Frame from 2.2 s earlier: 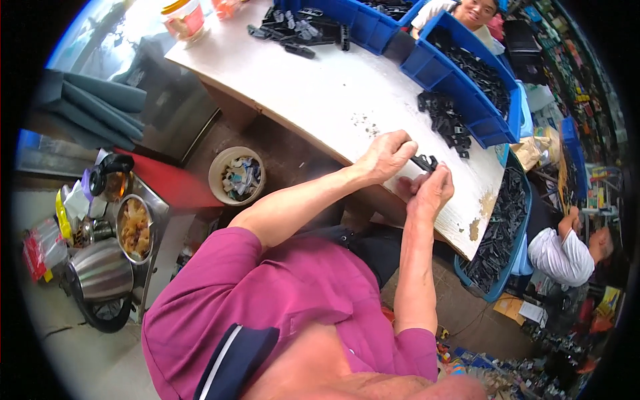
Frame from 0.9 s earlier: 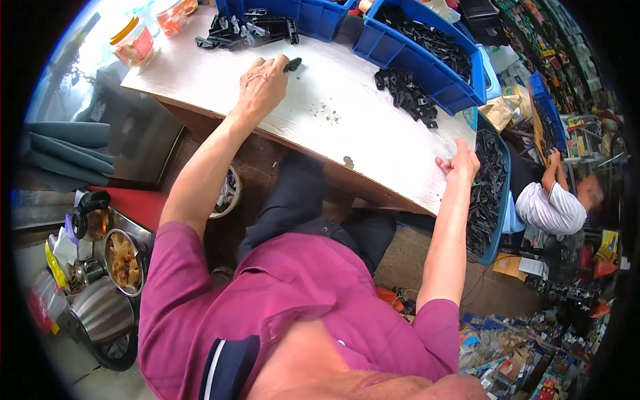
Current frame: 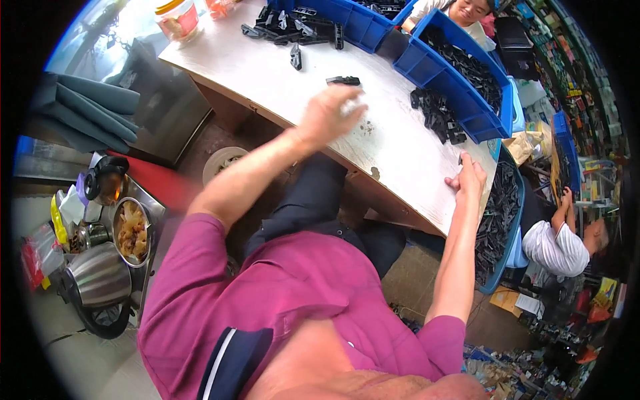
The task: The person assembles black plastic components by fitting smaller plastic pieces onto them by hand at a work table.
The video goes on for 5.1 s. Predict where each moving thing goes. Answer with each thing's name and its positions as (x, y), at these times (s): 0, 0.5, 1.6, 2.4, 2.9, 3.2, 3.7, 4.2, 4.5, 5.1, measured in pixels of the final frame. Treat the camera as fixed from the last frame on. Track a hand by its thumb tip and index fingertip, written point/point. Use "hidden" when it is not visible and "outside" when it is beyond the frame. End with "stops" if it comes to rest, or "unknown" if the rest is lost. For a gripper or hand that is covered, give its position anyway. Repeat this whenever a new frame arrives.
long black plastic component: (343, 81) (343, 81) (418, 156) (424, 163) (446, 164) hidden hidden hidden hidden hidden
small black plastic clip: (461, 160) (414, 152) (429, 158) (427, 161) hidden hidden hidden hidden hidden hidden
small black plastic clip: hidden hidden hidden hidden hidden hidden hidden hidden (422, 136) (420, 148)
left hand: (370, 112)/(367, 95) (408, 160)/(406, 153) (416, 147)/(409, 149) (422, 152)/(421, 146) (407, 99)/(411, 95) (410, 105)/(412, 104) (407, 116)/(412, 115) (405, 133)/(407, 130) (411, 140)/(417, 131) (413, 149)/(416, 149)
right hand: (461, 151)/(460, 164) (422, 146)/(417, 156) (440, 157)/(427, 160) (435, 161)/(425, 171) (461, 170)/(448, 170) (507, 207)/(497, 206) (464, 170)/(459, 173) (435, 142)/(430, 150) (429, 133)/(420, 144) (428, 142)/(421, 152)

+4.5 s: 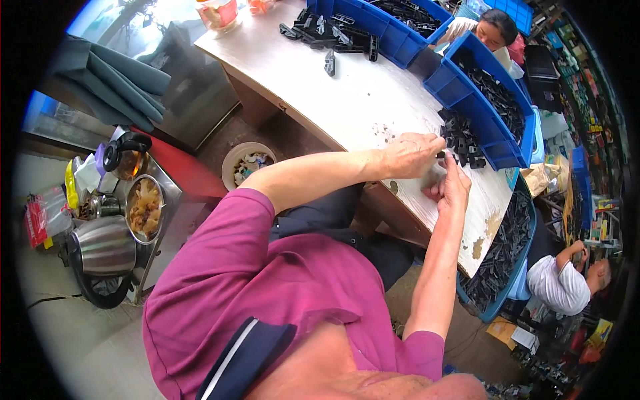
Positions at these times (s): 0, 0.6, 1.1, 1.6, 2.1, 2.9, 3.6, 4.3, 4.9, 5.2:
long black plastic component: (330, 63) (330, 63) (330, 63) (355, 77) (379, 93) (434, 173) (440, 178) (504, 206) hidden hidden
small black plastic clip: (441, 155) (438, 167) (430, 170) (437, 168) (442, 171) (442, 171) (445, 180) hidden hidden hidden
long black plastic component: (373, 48) (373, 48) (373, 48) (373, 48) (373, 48) (373, 48) (373, 48) (373, 48) (384, 63) (389, 71)
left hand: (430, 158)/(437, 150) (431, 167)/(434, 167) (410, 155)/(419, 147) (342, 77)/(361, 67) (370, 96)/(371, 84) (430, 161)/(424, 163) (442, 174)/(434, 172) (434, 177)/(433, 172) (374, 69)/(378, 67) (378, 84)/(383, 80)
right hand: (448, 153)/(438, 163) (446, 162)/(438, 171) (440, 163)/(429, 175) (447, 166)/(436, 180) (451, 169)/(438, 181) (452, 176)/(439, 180) (454, 181)/(440, 188) (518, 213)/(506, 213) (454, 160)/(460, 167) (458, 162)/(459, 171)

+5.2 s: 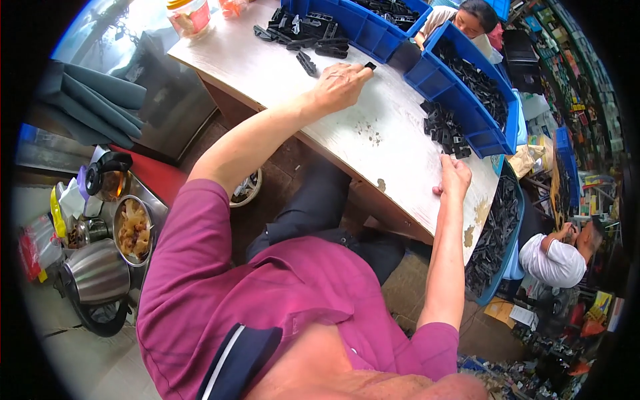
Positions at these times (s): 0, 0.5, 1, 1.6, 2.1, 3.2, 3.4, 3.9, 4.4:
long black plastic component: (368, 67) (361, 66) (380, 85) (380, 103) (380, 103) (423, 171) (422, 168) (427, 174) (429, 177)
small black plastic clip: (437, 157) (435, 168) (430, 171) (422, 170) (415, 168) (439, 172) (433, 170) (435, 176) hidden
left hand: (358, 81)/(363, 76) (353, 71)/(354, 67) (366, 89)/(366, 85) (414, 144)/(417, 134) (416, 152)/(413, 150) (419, 166)/(416, 159) (419, 158)/(412, 158) (428, 170)/(424, 170) (432, 174)/(427, 172)
right hand: (443, 154)/(444, 162) (442, 162)/(434, 173) (437, 163)/(429, 177) (428, 161)/(420, 177) (420, 157)/(409, 165) (448, 168)/(433, 171) (442, 168)/(428, 173) (442, 173)/(428, 177) (442, 174)/(429, 182)

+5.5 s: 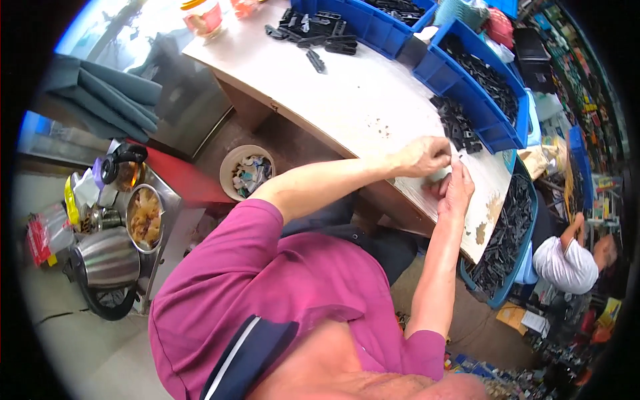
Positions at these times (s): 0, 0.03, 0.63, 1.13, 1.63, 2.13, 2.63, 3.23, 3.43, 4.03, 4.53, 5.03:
long black plastic component: (316, 61) (316, 61) (316, 61) (316, 65) (325, 74) (326, 95) (332, 101) (431, 173) (435, 168) (434, 169) (442, 172) (467, 179)
small black plastic clip: hidden hidden (438, 157) (443, 164) (443, 165) (443, 164) (444, 166) (448, 168) (444, 168) (443, 169) (448, 172) hidden
left hand: (446, 156)/(445, 153) (444, 158)/(446, 154) (430, 166)/(437, 155) (316, 61)/(318, 55) (332, 72)/(319, 69) (333, 97)/(324, 90) (325, 103)/(324, 90) (431, 166)/(426, 164) (434, 160)/(429, 160) (430, 155)/(430, 153) (442, 150)/(444, 143) (424, 101)/(424, 100)
right hand: (458, 157)/(447, 161) (456, 156)/(446, 160) (440, 156)/(432, 168) (452, 161)/(439, 170) (453, 163)/(440, 169) (453, 162)/(440, 169) (454, 164)/(441, 170) (460, 168)/(444, 170) (457, 168)/(443, 171) (454, 170)/(440, 177) (459, 176)/(446, 177) (480, 184)/(464, 184)

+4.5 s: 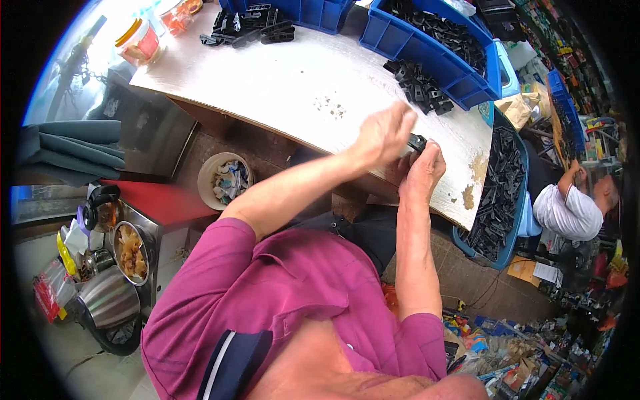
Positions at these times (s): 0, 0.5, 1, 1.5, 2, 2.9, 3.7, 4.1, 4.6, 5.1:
long black plastic component: (414, 142) (445, 145) hidden hidden hidden hidden hidden hidden hidden hidden
long black plastic component: hidden hidden hidden hidden hidden (298, 50) (390, 115) (411, 134) (415, 137) (414, 139)
small black plastic clip: hidden hidden (403, 88) (420, 113) (430, 126) (426, 126) (428, 129) (425, 131) stops
left hand: (409, 119)/(410, 111) (384, 69)/(383, 69) (399, 92)/(394, 96) (417, 118)/(411, 115) (316, 51)/(311, 42) (308, 58)/(292, 50) (382, 115)/(378, 111) (402, 125)/(396, 127) (409, 127)/(404, 134) (406, 124)/(401, 131)
right hand: (434, 143)/(419, 147) (460, 148)/(443, 150) (470, 139)/(459, 141) (430, 112)/(420, 122) (438, 123)/(426, 134) (437, 124)/(424, 134) (439, 129)/(423, 136) (437, 132)/(421, 136) (435, 134)/(422, 140) (436, 136)/(424, 141)

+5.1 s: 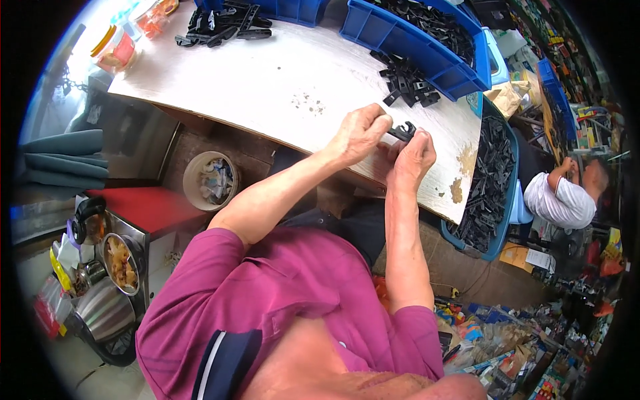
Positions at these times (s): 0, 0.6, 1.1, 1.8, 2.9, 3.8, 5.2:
long black plastic component: (398, 133) (406, 134) (424, 133) hidden hidden hidden hidden
long black plastic component: (254, 34) (254, 34) (254, 34) (254, 34) (321, 76) (392, 127) hidden
left hand: (389, 118)/(384, 125) (400, 123)/(396, 128) (395, 97)/(387, 88) (402, 110)/(404, 114) (332, 83)/(326, 73) (384, 112)/(382, 118) (375, 74)/(376, 73)
right hand: (421, 129)/(408, 134) (420, 131)/(410, 142) (438, 135)/(426, 136) (425, 119)/(417, 123) (424, 122)/(412, 133) (419, 124)/(405, 134) (472, 144)/(462, 146)

